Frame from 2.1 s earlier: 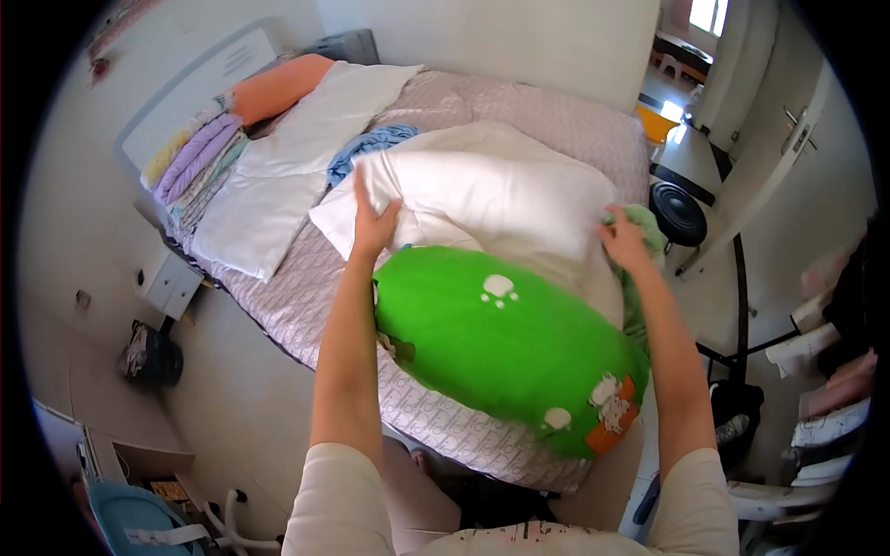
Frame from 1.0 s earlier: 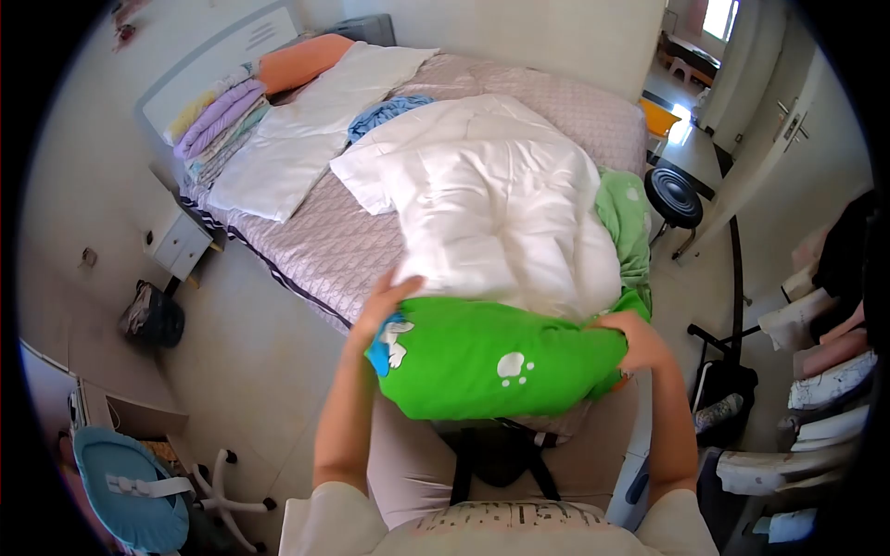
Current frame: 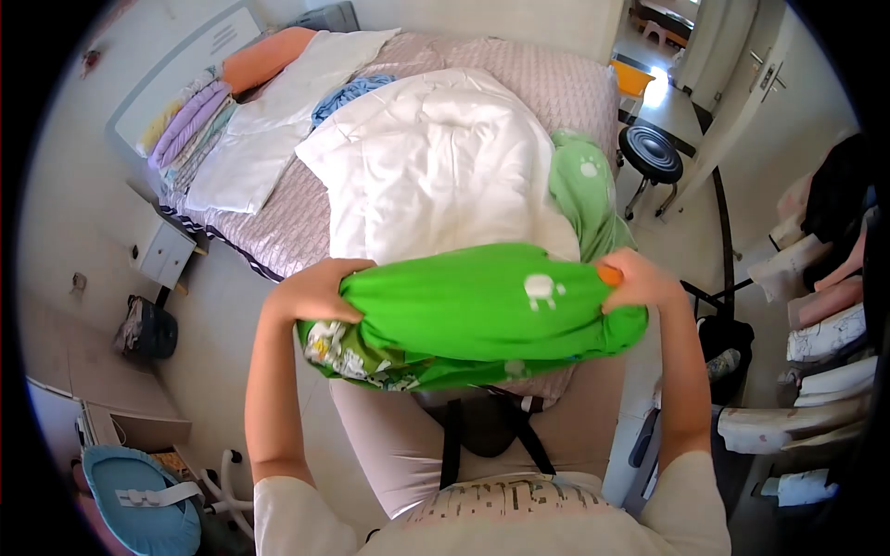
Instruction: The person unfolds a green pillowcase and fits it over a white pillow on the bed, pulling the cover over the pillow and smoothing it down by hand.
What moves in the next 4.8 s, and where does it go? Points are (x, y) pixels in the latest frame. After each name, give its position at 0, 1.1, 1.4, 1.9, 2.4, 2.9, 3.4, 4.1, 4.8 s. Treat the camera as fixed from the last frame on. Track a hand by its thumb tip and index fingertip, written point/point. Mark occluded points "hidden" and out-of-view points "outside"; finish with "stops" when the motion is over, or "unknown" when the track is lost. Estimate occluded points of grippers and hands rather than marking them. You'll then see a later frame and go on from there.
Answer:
green cartoon-print cover: (473, 314) (488, 272) (489, 260) (485, 251) (452, 259) (458, 269) (485, 260) (488, 232) (514, 212)
white quilted pillow insert: (431, 170) (449, 137) (456, 114) (469, 101) (457, 111) (454, 119) (430, 135) (367, 170) (355, 171)
left hand: (364, 313)/(374, 277) (537, 282)/(567, 220) (453, 263)/(471, 194) (417, 234)/(438, 194) (397, 176)/(386, 162) (461, 198)/(454, 167) (560, 238)/(574, 189) (481, 331)/(395, 305) (481, 266)/(387, 236)
right hand: (605, 303)/(587, 275) (563, 250)/(560, 218) (570, 256)/(559, 230) (642, 194)/(610, 203) (511, 275)/(538, 203) (526, 297)/(545, 244) (508, 287)/(511, 270) (491, 298)/(443, 223) (517, 222)/(496, 161)

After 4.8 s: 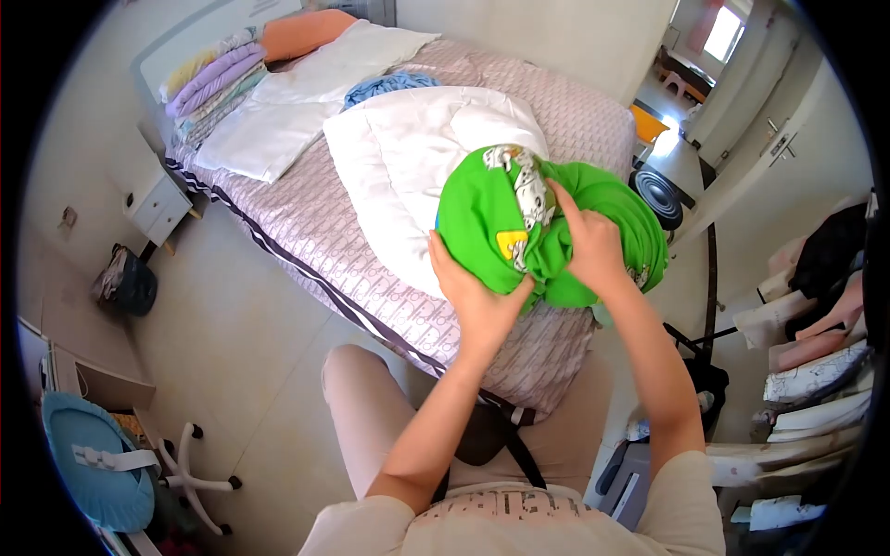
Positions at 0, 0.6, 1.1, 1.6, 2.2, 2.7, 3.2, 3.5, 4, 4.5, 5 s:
green cartoon-print cover: (542, 229) (517, 295) (511, 334) (491, 349) (479, 350) (530, 274) (512, 285) (506, 254) (490, 255) (478, 251) (480, 234)
white quilted pillow insert: (417, 156) (448, 159) (467, 196) (464, 193) (468, 196) (509, 144) (498, 155) (503, 140) (475, 141) (488, 127) (498, 107)
left hand: (517, 272)/(444, 225) (405, 217)/(403, 201) (454, 375)/(426, 300) (393, 328)/(384, 288) (439, 392)/(441, 366) (387, 326)/(370, 317) (536, 403)/(553, 432) (474, 273)/(493, 223) (481, 250)/(502, 222) (413, 246)/(407, 230) (406, 221)/(395, 235)
right hand: (556, 237)/(553, 178) (550, 348)/(544, 312) (588, 376)/(629, 320) (549, 327)/(556, 316) (577, 380)/(600, 356) (657, 314)/(669, 306) (607, 296)/(608, 272) (587, 250)/(568, 243) (568, 266)/(562, 252) (569, 206)/(562, 204) (571, 212)/(577, 202)

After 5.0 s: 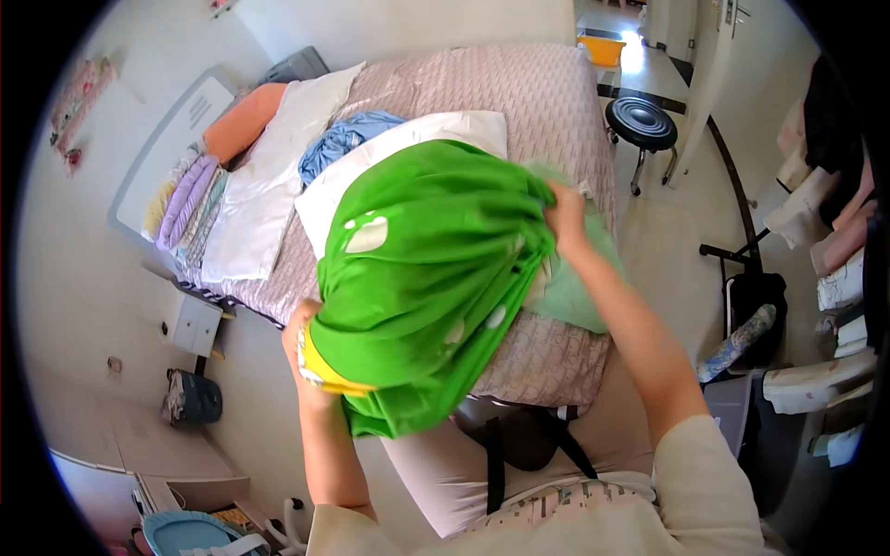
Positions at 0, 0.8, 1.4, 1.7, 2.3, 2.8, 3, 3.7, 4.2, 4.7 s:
green cartoon-print cover: (424, 278) (461, 283) (464, 341) (474, 388) (477, 367) (465, 368) (447, 375) (433, 337) (439, 296) (458, 288)
white quilted pillow insert: (382, 146) (355, 175) (400, 222) (404, 250) (389, 233) (380, 239) (361, 251) (348, 242) (338, 217) (321, 245)
left hand: (334, 311)/(331, 326) (425, 428)/(435, 389) (498, 430)/(491, 394) (428, 421)/(404, 376) (382, 353)/(387, 334) (476, 447)/(430, 374) (442, 423)/(417, 371) (487, 390)/(471, 375) (362, 318)/(326, 294) (361, 301)/(341, 282)
right hand: (527, 198)/(531, 183) (489, 134)/(492, 120) (591, 281)/(588, 232) (538, 414)/(505, 337) (518, 293)/(504, 279) (506, 274)/(508, 267) (526, 310)/(516, 262) (511, 302)/(488, 265) (526, 248)/(507, 203) (511, 262)/(446, 202)

